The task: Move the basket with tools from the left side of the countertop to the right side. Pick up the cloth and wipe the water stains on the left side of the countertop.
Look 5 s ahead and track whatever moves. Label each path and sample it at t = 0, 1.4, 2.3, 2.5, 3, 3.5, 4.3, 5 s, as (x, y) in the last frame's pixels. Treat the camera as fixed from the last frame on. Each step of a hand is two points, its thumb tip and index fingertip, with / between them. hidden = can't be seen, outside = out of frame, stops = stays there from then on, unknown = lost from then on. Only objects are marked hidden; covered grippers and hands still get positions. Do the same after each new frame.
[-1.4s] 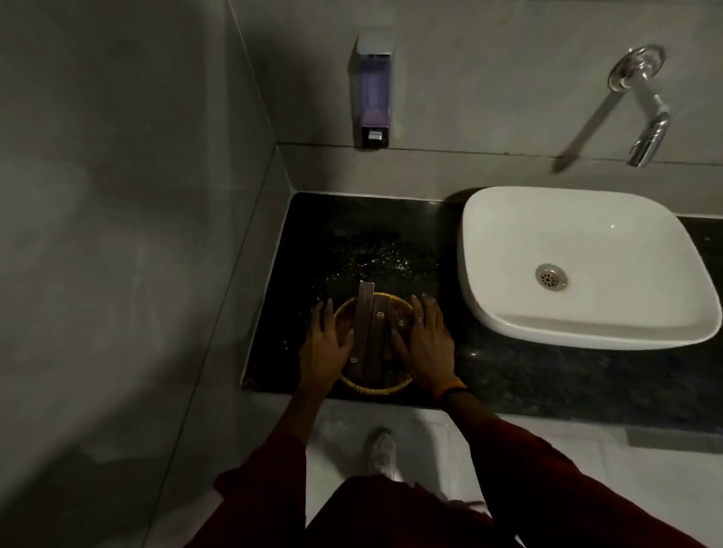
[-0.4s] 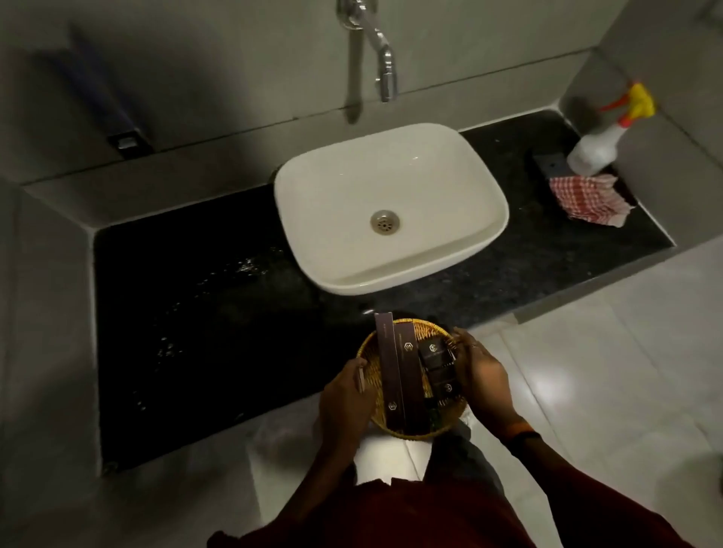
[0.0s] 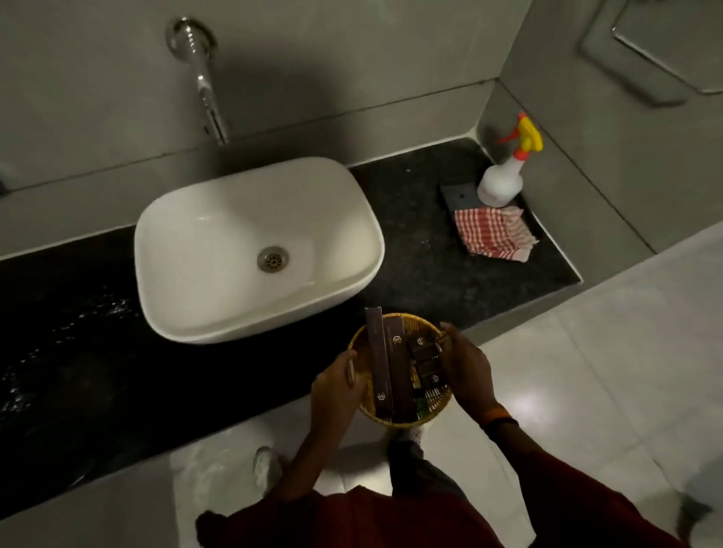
round wicker basket with tools: (401, 369) (423, 290) stops
red and white checked cloth: (495, 233) (497, 229) (460, 199) (388, 201) (107, 359) (147, 382) (136, 305) (94, 308)
left hand: (361, 373)/(356, 353) (493, 224)/(488, 216) (456, 193)/(447, 196) (369, 204)/(368, 206) (74, 375)/(76, 365) (104, 414)/(112, 386) (96, 401)/(79, 375) (75, 327)/(90, 300)
right hand: (440, 344)/(443, 326) (506, 222)/(511, 206) (469, 201)/(470, 202) (406, 206)/(402, 202) (113, 364)/(123, 345) (130, 402)/(162, 380) (88, 333)/(121, 295) (120, 367)/(147, 332)

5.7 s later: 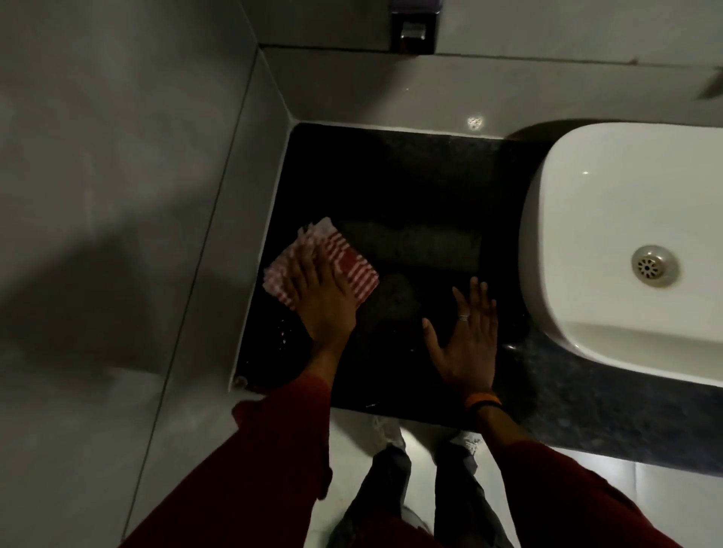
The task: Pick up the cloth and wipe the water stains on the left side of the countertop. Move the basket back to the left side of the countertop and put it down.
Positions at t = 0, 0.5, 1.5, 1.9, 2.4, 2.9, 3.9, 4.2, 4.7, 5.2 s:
red and white checked cloth: (322, 269) (314, 355) (400, 403) (423, 364) (423, 339) (414, 233) (412, 220) stops
left hand: (334, 271)/(315, 250) (330, 348)/(305, 337) (338, 312)/(345, 296) (387, 311)/(400, 320) (397, 336)/(390, 301) (394, 251)/(391, 222) outside/(722, 417) outside outside outside
right hand: (429, 320)/(460, 289) (430, 322)/(456, 291) (408, 431)/(389, 411) (430, 336)/(412, 327) (436, 363)/(449, 328) (420, 254)/(424, 226) outside outside outside outside

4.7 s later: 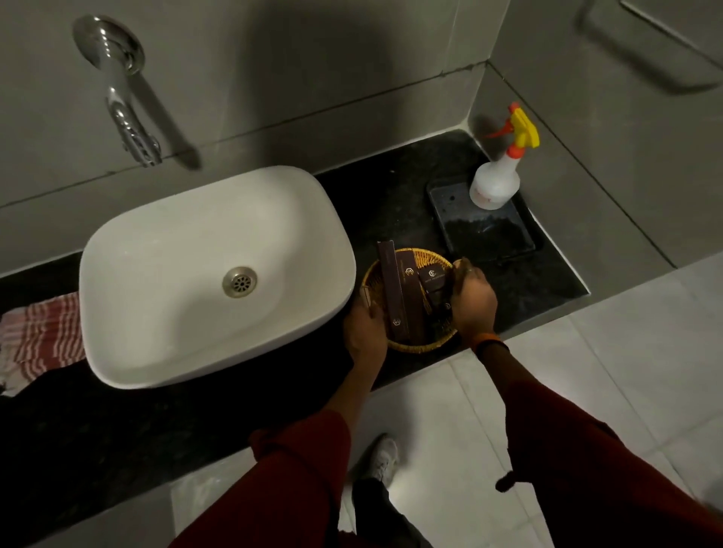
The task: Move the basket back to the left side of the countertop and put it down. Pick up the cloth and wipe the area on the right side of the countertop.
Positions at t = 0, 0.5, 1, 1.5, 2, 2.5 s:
round wicker basket with tools: (411, 299) (367, 412) (94, 472) (47, 449) (31, 453) (31, 453)
red and white checked cloth: (41, 339) (41, 339) (41, 339) (41, 339) (42, 336) outside
left hand: (374, 303)/(370, 302) (311, 425)/(314, 413) outside outside (2, 351)/(2, 324) outside
right hand: (457, 276)/(464, 267) (407, 400)/(413, 390) (98, 447)/(120, 429) (56, 414)/(79, 398) (71, 337)/(66, 307) (0, 308)/(4, 300)

